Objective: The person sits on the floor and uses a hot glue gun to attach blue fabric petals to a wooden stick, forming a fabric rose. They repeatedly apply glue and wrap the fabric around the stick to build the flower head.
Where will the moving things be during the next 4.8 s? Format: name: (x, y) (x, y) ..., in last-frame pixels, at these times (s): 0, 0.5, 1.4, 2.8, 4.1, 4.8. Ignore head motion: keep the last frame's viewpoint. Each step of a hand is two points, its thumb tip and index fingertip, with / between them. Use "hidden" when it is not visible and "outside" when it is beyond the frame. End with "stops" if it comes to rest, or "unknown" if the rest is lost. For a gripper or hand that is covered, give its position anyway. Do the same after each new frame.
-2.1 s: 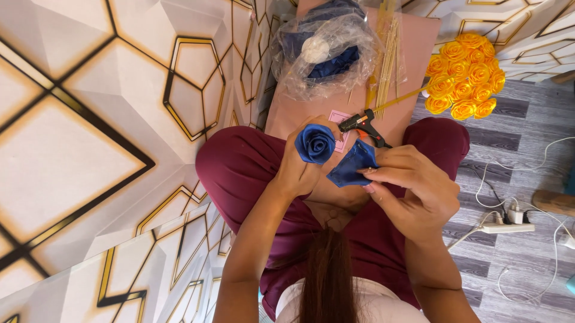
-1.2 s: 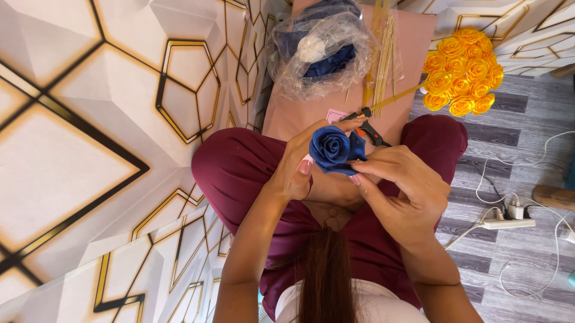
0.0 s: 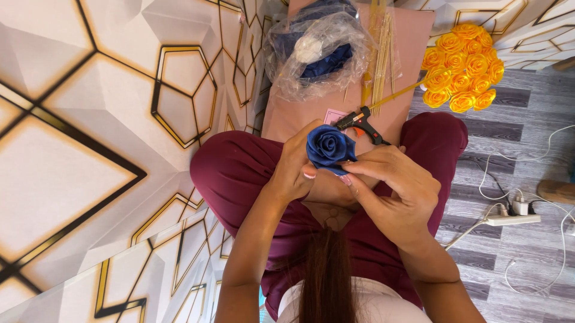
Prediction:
blue fabric rose on a wooden stick: (327, 145) (329, 149) (336, 159) (343, 163) (325, 162) (336, 162)
blue fabric petal: (345, 160) (349, 154) (350, 144) hidden hidden hidden
left hand: (308, 174)/(334, 155) (312, 171)/(331, 158) (318, 183)/(337, 150) (327, 185)/(338, 155) (296, 160)/(344, 160) (314, 149)/(334, 178)
right hand: (343, 166)/(351, 159) (342, 168)/(355, 155) (362, 159)/(370, 136) (366, 155)/(376, 127) (371, 148)/(371, 136) (351, 153)/(352, 163)

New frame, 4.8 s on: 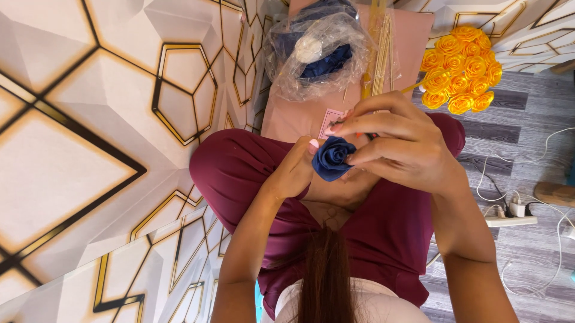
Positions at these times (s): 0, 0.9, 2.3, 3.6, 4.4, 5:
blue fabric rose on a wooden stick: (334, 158) (343, 173) (346, 173) (349, 138) (345, 131) (326, 151)
left hand: (312, 145)/(332, 174) (330, 172)/(339, 173) (336, 170)/(342, 174) (333, 138)/(333, 131) (332, 133)/(329, 126) (323, 144)/(327, 143)
right hand: (349, 149)/(350, 159) (360, 174)/(356, 171) (361, 174)/(358, 173) (326, 144)/(346, 141) (329, 139)/(342, 137) (414, 127)/(408, 124)

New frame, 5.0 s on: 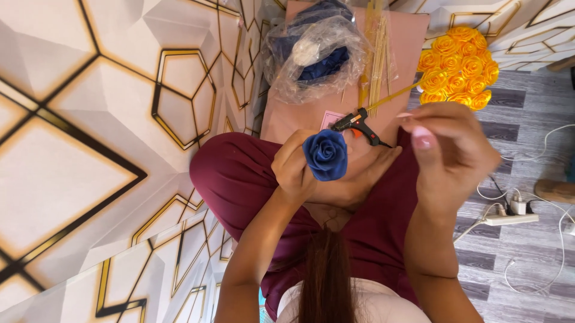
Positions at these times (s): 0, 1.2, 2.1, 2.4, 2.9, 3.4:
blue fabric rose on a wooden stick: (325, 154) (335, 151) (348, 151) (343, 154) (342, 166) (289, 155)
left hand: (322, 147)/(326, 146) (341, 148)/(338, 151) (352, 159)/(363, 145) (356, 165)/(354, 150) (351, 169)/(355, 154) (306, 141)/(298, 136)
right hand: (411, 129)/(405, 126) (345, 155)/(346, 144) (363, 164)/(358, 157) (422, 159)/(410, 152) (341, 176)/(336, 155) (411, 116)/(412, 88)

